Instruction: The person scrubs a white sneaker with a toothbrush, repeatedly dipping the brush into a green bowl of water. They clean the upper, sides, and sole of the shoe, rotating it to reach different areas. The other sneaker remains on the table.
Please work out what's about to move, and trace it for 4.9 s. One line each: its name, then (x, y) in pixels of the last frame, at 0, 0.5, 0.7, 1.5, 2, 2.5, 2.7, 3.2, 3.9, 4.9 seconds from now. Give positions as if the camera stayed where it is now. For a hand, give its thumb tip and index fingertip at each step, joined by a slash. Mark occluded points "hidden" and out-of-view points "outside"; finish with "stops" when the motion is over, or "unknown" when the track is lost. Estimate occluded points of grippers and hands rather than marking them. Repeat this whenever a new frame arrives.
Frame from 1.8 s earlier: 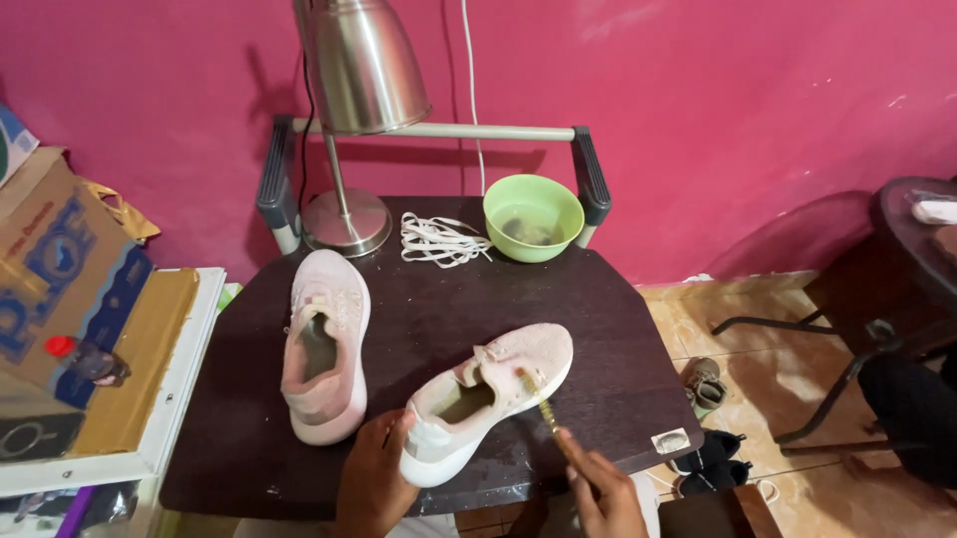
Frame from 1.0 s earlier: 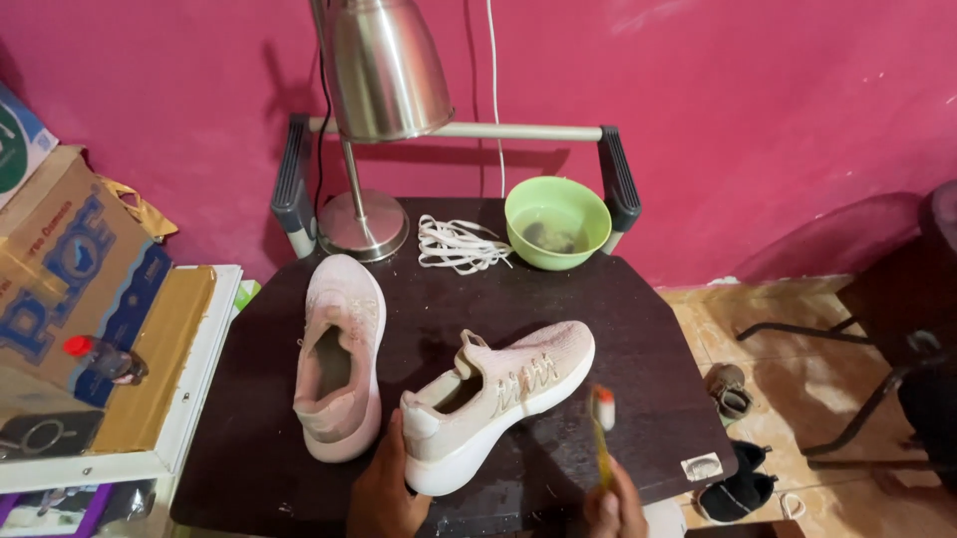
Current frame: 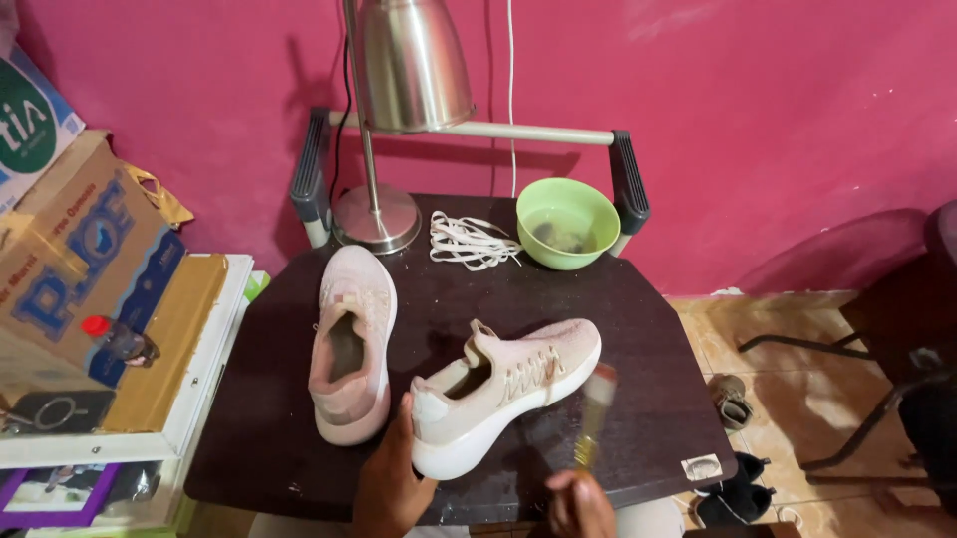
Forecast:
pinkish-white sneaker: (499, 392) (501, 389) (501, 389) (500, 388) (500, 392) (492, 380) stops
yellow toothbrush: (589, 427) (574, 425) (595, 422) (551, 430) (559, 433) (543, 405) (529, 414) (552, 408) (508, 437) (606, 378)
left hand: (431, 463)/(406, 399) (428, 466)/(411, 394) (425, 467)/(410, 393) (428, 466)/(411, 392) (430, 462)/(409, 391) (444, 457)/(400, 392) (442, 459)/(400, 390) (441, 455)/(391, 387) (448, 453)/(390, 389) (439, 453)/(394, 391)
right hand: (570, 475)/(540, 481) (562, 484)/(529, 502) (584, 487)/(541, 475) (565, 477)/(520, 465) (564, 494)/(558, 456) (553, 485)/(549, 446) (528, 465)/(528, 474) (556, 473)/(540, 445) (558, 505)/(536, 457) (619, 442)/(612, 409)

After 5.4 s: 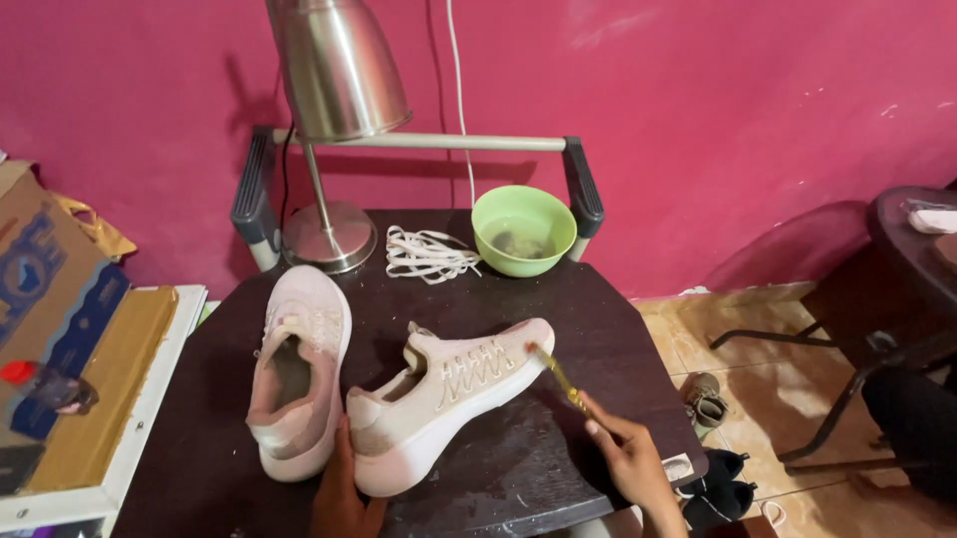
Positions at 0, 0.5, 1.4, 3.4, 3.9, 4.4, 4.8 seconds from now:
pinkish-white sneaker: (443, 400) (431, 398) (438, 395) (451, 414) (460, 414) (485, 399) (468, 454)
yellow toothbrush: (562, 380) (571, 365) (564, 365) (548, 465) (530, 512) (620, 452) (622, 453)
left hand: (385, 486)/(343, 419) (383, 477)/(330, 413) (390, 476)/(338, 417) (448, 477)/(414, 463) (460, 471)/(446, 458) (507, 463)/(483, 445) (525, 507)/(541, 508)
right hand: (594, 417)/(591, 385) (594, 405)/(588, 377) (577, 423)/(568, 413) (561, 495)/outside (577, 510)/(573, 535) (637, 520)/(632, 490) (629, 530)/(617, 473)

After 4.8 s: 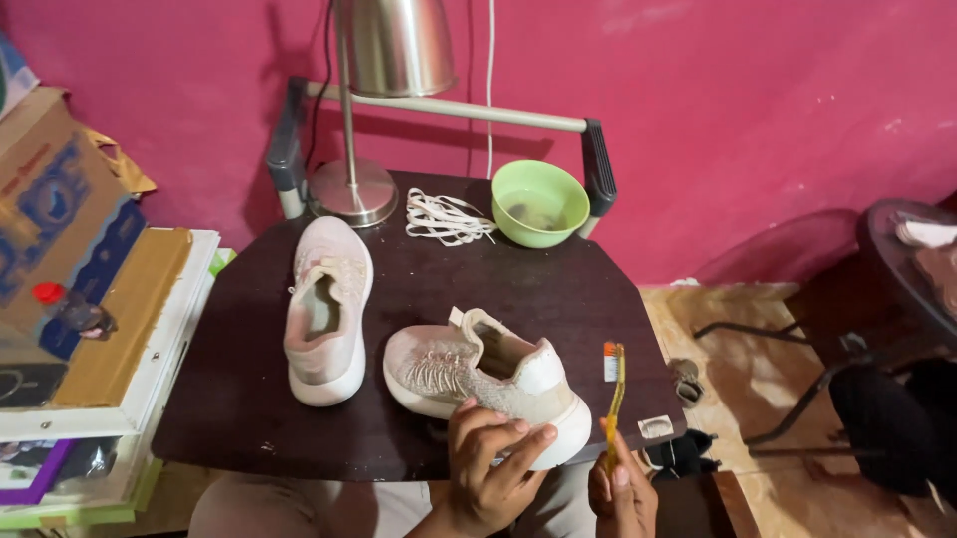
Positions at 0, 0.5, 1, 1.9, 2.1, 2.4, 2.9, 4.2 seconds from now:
pinkish-white sneaker: (487, 386) (490, 379) (483, 363) (506, 386) (503, 385) (506, 385) (540, 383) (575, 369)
yellow toothbrush: (615, 403) (611, 470) (584, 415) (626, 397) (554, 441) (585, 405) (706, 412) (666, 397)
left hand: (533, 433)/(549, 432) (544, 430)/(543, 441) (534, 440)/(548, 368) (552, 328)/(567, 295) (546, 328)/(563, 292) (545, 331)/(564, 285) (579, 415)/(672, 371) (377, 365)/(279, 317)
right hand: (616, 466)/(608, 422) (620, 501)/(606, 469) (587, 458)/(578, 428) (634, 455)/(643, 428) (605, 474)/(593, 448) (609, 452)/(598, 427) (680, 450)/(695, 417) (575, 416)/(614, 430)

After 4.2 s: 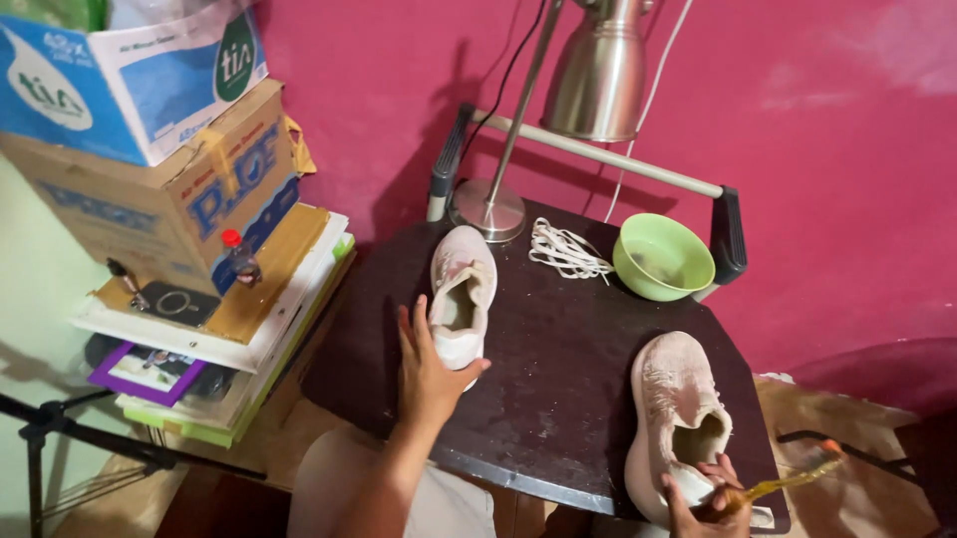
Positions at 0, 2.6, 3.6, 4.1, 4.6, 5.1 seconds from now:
pinkish-white sneaker: (677, 426) (646, 416) (624, 443) (631, 435) (602, 421) (608, 391)
yellow toothbrush: (778, 481) (837, 500) (827, 455) (773, 426) (756, 415) (694, 270)
pinkish-white sneaker: (461, 302) (434, 313) (419, 306) stops
left hand: (490, 368)/(423, 303) (442, 421)/(347, 383) (559, 405)/(561, 356) (648, 496)/(638, 420) (632, 455)/(607, 360) (607, 420)/(590, 355)
right hand: (668, 473)/(711, 500) (742, 514)/(739, 518) (753, 510)/(749, 477) (707, 447)/(721, 452) (699, 435)/(707, 448) (712, 291)/(702, 284)

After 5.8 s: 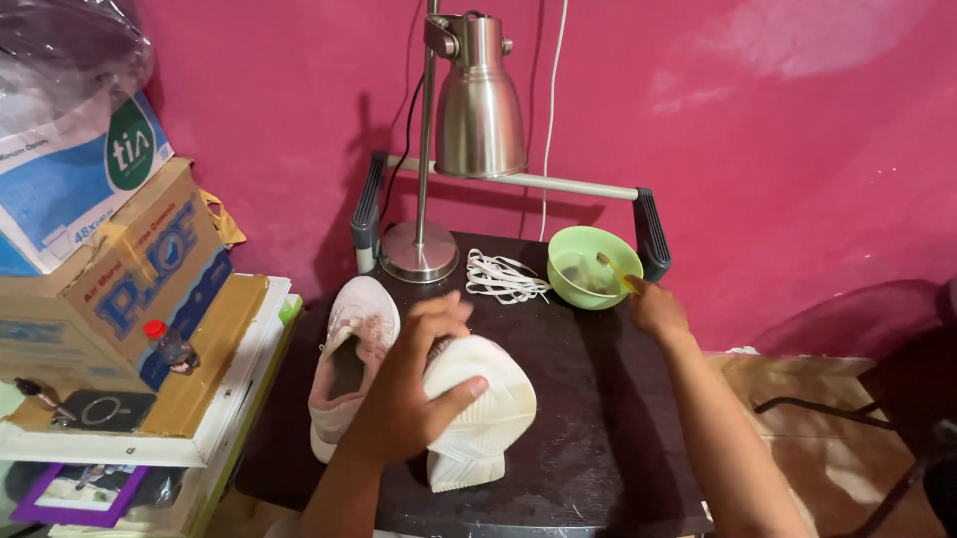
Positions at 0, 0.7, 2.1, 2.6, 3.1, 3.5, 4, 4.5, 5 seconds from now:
pinkish-white sneaker: (478, 409) (462, 385) (480, 389) (474, 383) (488, 381) (500, 387) (500, 388) (489, 394) (478, 389)
yellow toothbrush: (619, 275) (621, 267) (620, 271) (638, 267) (605, 329) (510, 363) (524, 347) (524, 350) (512, 361)
left hand: (481, 382)/(464, 340) (395, 309)/(463, 288) (432, 333)/(479, 296) (436, 323)/(472, 291) (435, 312)/(474, 284) (456, 344)/(489, 294) (458, 350)/(487, 298) (436, 331)/(474, 294) (418, 312)/(456, 286)
right hand: (638, 297)/(627, 275) (633, 314)/(633, 272) (627, 311)/(630, 272) (635, 310)/(638, 277) (603, 371)/(594, 339) (529, 420)/(533, 369) (525, 420)/(532, 370) (519, 427)/(518, 388) (511, 433)/(496, 417)

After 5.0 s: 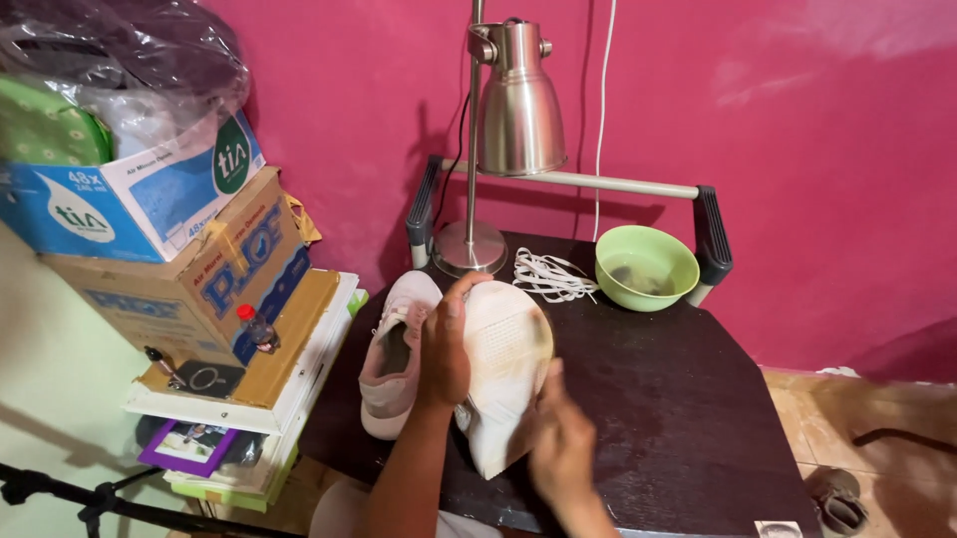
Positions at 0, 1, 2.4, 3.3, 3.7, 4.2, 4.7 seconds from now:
pinkish-white sneaker: (502, 374) (507, 367) (528, 362) (526, 379) (525, 372) (526, 367) (524, 361)
yellow toothbrush: (546, 354) (517, 382) (520, 427) (581, 329) (568, 359) (559, 390) (562, 407)
left hand: (448, 298)/(487, 278) (463, 274)/(496, 265) (550, 277)/(551, 248) (550, 301)/(553, 263) (539, 295)/(552, 266) (539, 288)/(553, 258) (535, 283)/(546, 252)
right hand: (542, 424)/(528, 407) (542, 425)/(538, 389) (585, 447)/(547, 426) (637, 391)/(601, 366) (632, 413)/(581, 379) (633, 427)/(577, 398) (630, 437)/(580, 414)

